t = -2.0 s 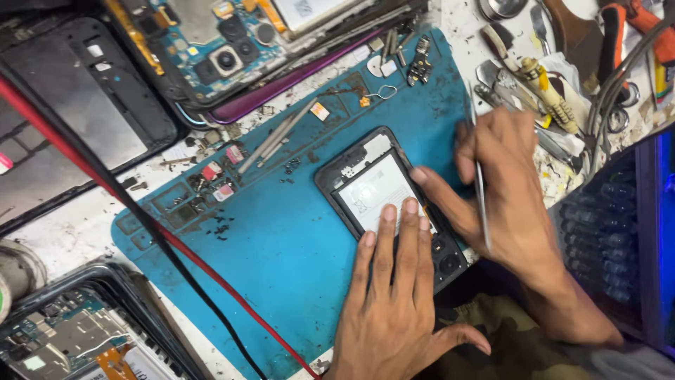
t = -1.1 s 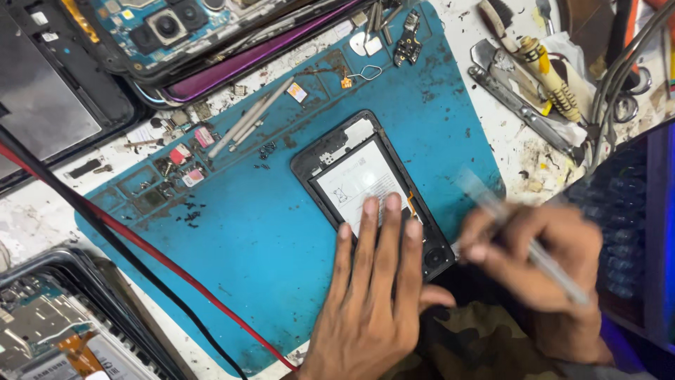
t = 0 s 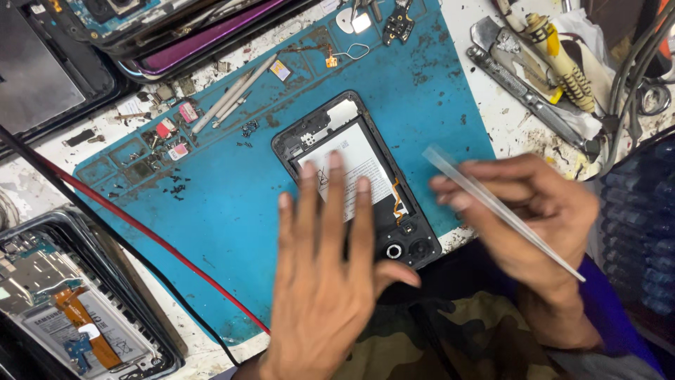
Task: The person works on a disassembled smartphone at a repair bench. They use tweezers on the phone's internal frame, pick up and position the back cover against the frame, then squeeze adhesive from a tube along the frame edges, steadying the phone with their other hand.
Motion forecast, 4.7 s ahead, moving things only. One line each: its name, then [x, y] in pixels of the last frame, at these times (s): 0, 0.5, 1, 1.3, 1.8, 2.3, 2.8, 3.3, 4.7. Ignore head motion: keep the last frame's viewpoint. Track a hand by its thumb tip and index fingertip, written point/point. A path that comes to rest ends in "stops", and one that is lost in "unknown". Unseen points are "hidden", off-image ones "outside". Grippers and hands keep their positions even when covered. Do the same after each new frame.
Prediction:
metal tweezers: [504, 214] [471, 229] [438, 180] [444, 187] [443, 185] [444, 188] [448, 168] [469, 157] [549, 199]
left hand: [423, 279]/[357, 186] [467, 316]/[389, 182] [469, 312]/[388, 185] [468, 314]/[391, 185] [463, 310]/[389, 185] [456, 307]/[391, 186] [457, 305]/[392, 183] [372, 228]/[356, 171] [445, 215]/[441, 199]
right hand: [463, 188]/[472, 169] [417, 202]/[437, 190] [398, 159]/[415, 152] [401, 162]/[420, 157] [400, 159]/[416, 155] [396, 156]/[411, 149] [399, 140]/[416, 141] [416, 127]/[435, 128] [507, 183]/[498, 195]

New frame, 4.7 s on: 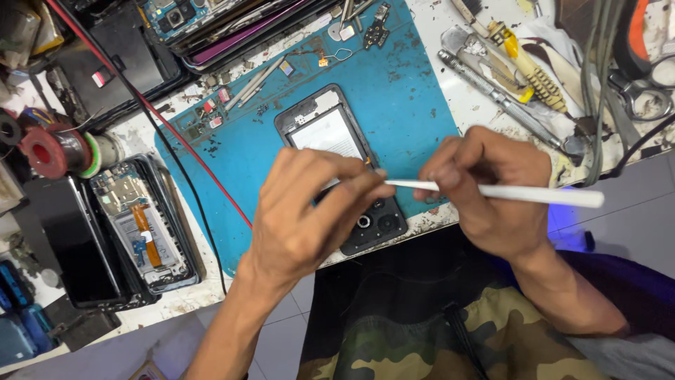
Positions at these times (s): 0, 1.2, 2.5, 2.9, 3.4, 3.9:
metal tweezers: [494, 191] [634, 172] [468, 172] [429, 153] [437, 156] [426, 153]
left hand: [390, 193]/[376, 174] [462, 223]/[500, 183] [447, 325]/[395, 210] [404, 288]/[351, 158] [386, 248]/[344, 167] [320, 213]/[319, 183]
right hand: [444, 169]/[457, 188] outside/[635, 182] [423, 155]/[430, 135] [390, 136]/[398, 121] [401, 138]/[413, 133] [394, 137]/[401, 129]

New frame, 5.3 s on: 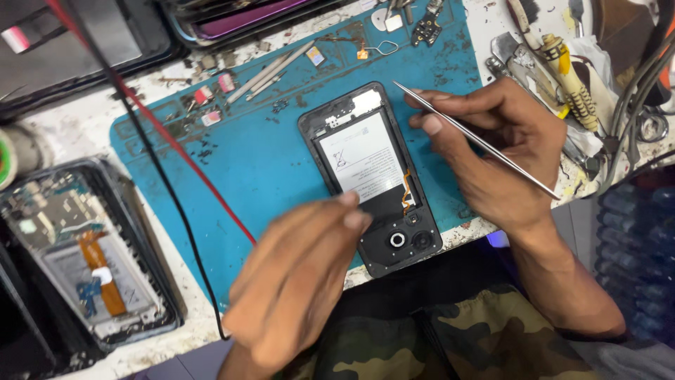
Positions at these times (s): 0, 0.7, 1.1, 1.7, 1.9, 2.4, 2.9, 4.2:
metal tweezers: [477, 140] [503, 155] [532, 188] [603, 263] outside [564, 230] [489, 167] [452, 152]
left hand: [369, 211]/[349, 190] [371, 94]/[375, 82] [372, 118]/[360, 122] [473, 258]/[464, 250] [453, 281]/[460, 254] [396, 329]/[361, 310] [379, 280]/[326, 265] [445, 233]/[349, 219]
right hand: [435, 122]/[447, 111] [438, 132]/[453, 121] [470, 165]/[484, 162] [552, 258]/[557, 244] [640, 215]/[632, 209] [533, 230]/[501, 215] [447, 138]/[450, 110] [395, 104]/[387, 93]

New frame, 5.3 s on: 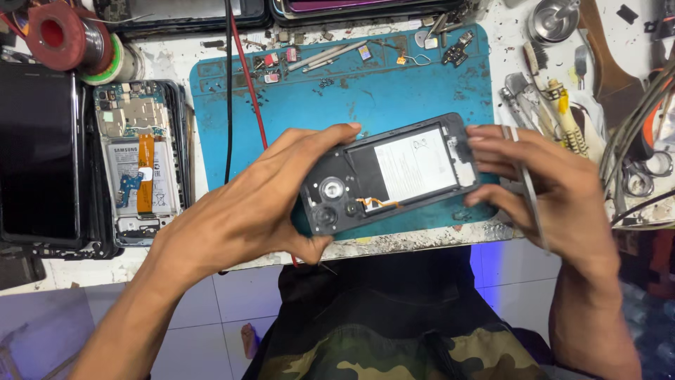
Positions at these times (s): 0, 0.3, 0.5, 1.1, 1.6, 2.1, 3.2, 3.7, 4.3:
metal tweezers: [529, 190] [503, 185] [527, 185] [506, 167] stops
opened smartphone with white battery: [387, 175] [382, 163] [376, 162] [379, 167] stops
left hand: [319, 253]/[351, 126] [315, 234]/[353, 129] [340, 208]/[365, 125] [177, 331]/[185, 239] [437, 279]/[432, 123] [239, 228]/[370, 86] [416, 274]/[380, 258] [426, 335]/[398, 287] [430, 280]/[391, 269]
right hand: [470, 195]/[474, 141] [456, 191]/[458, 149] [504, 155]/[496, 137] [532, 145]/[492, 109] [417, 276]/[409, 194] [426, 301]/[399, 283] [462, 323]/[478, 272] [587, 22]/[625, 3] outside

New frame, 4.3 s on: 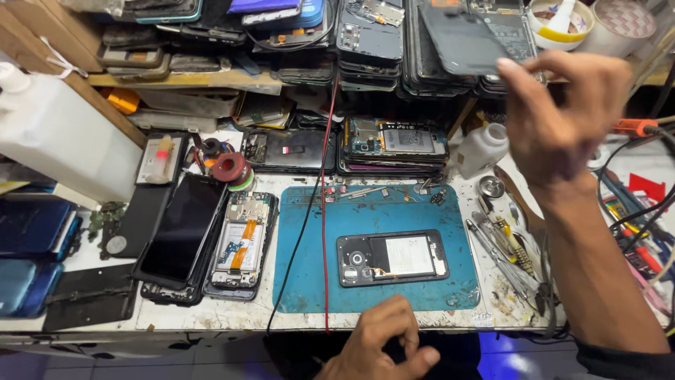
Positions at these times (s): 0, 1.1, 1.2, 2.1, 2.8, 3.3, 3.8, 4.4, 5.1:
black phone back cover: [475, 34] [387, 234] [390, 237] [412, 276] [415, 296] [424, 308] [407, 319] [418, 330] [412, 343]
left hand: [436, 356]/[404, 351] [399, 263]/[410, 259] [401, 266]/[412, 262] [416, 307]/[425, 307] [416, 326]/[421, 332] [424, 339]/[430, 333] [404, 315]/[414, 300] [413, 330]/[421, 308] [413, 340]/[423, 318]
right hand: [513, 88]/[501, 68] [443, 280]/[439, 278] [455, 270]/[439, 269] [452, 278]/[456, 264] [456, 276]/[458, 267] [472, 261]/[460, 264] [451, 280]/[450, 269] [458, 301]/[463, 282] [451, 303]/[455, 297]

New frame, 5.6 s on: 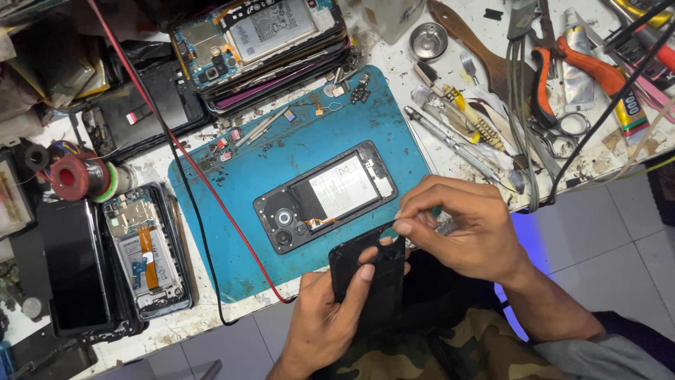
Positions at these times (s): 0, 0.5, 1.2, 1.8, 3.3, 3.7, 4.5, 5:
black phone back cover: [368, 283] [381, 289] [387, 292] [390, 292] [391, 291] [392, 296] [394, 295] [399, 292]
left hand: [371, 271]/[387, 245] [383, 269]/[404, 255] [386, 275]/[404, 263] [390, 275]/[407, 259] [391, 291]/[402, 265] [391, 285]/[410, 267] [395, 286]/[411, 266] [401, 286]/[413, 264]
right hand: [405, 224]/[409, 217] [421, 227]/[424, 230] [426, 225]/[431, 223] [438, 227]/[435, 223] [423, 231]/[434, 224] [433, 227]/[444, 223] [443, 250]/[444, 228] [434, 241]/[446, 233]

